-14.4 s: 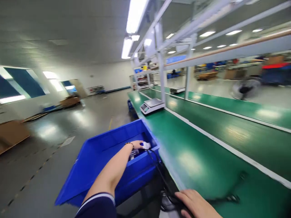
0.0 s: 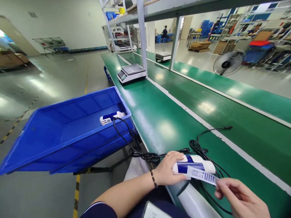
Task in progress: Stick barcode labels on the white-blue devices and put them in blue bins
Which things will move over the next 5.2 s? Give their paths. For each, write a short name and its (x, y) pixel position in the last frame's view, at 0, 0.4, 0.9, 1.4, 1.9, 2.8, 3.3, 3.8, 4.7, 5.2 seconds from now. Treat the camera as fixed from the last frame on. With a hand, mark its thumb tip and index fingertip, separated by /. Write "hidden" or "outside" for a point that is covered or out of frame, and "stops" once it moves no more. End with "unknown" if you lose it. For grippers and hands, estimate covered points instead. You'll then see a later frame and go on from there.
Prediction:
white-blue corded device: (194, 166) (194, 169) (194, 169) (194, 169) (195, 169) (194, 168) (194, 169) (194, 169) (189, 165) (186, 147)
left hand: (190, 183)/(186, 160) (189, 189)/(185, 160) (190, 189)/(186, 164) (189, 188)/(186, 164) (189, 189)/(186, 164) (184, 179)/(186, 165) (189, 187)/(186, 164) (188, 187)/(186, 163) (194, 176)/(200, 164) (178, 159)/(177, 130)

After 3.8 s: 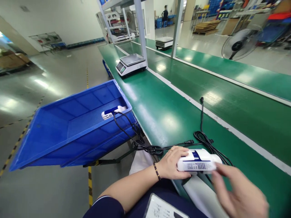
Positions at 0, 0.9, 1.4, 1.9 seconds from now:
white-blue corded device: (199, 161) (192, 156) (192, 137) (98, 86)
left hand: (192, 179)/(190, 156) (198, 168)/(205, 156) (181, 153)/(180, 122) (99, 96)/(92, 79)
right hand: (210, 172)/(209, 162) (209, 147)/(202, 146) unknown

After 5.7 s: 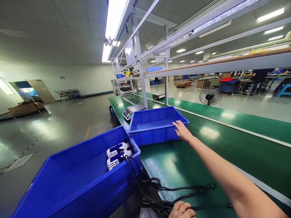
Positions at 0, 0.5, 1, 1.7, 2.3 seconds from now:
right hand: (173, 131)/(172, 125) (225, 184)/(216, 176) outside outside outside

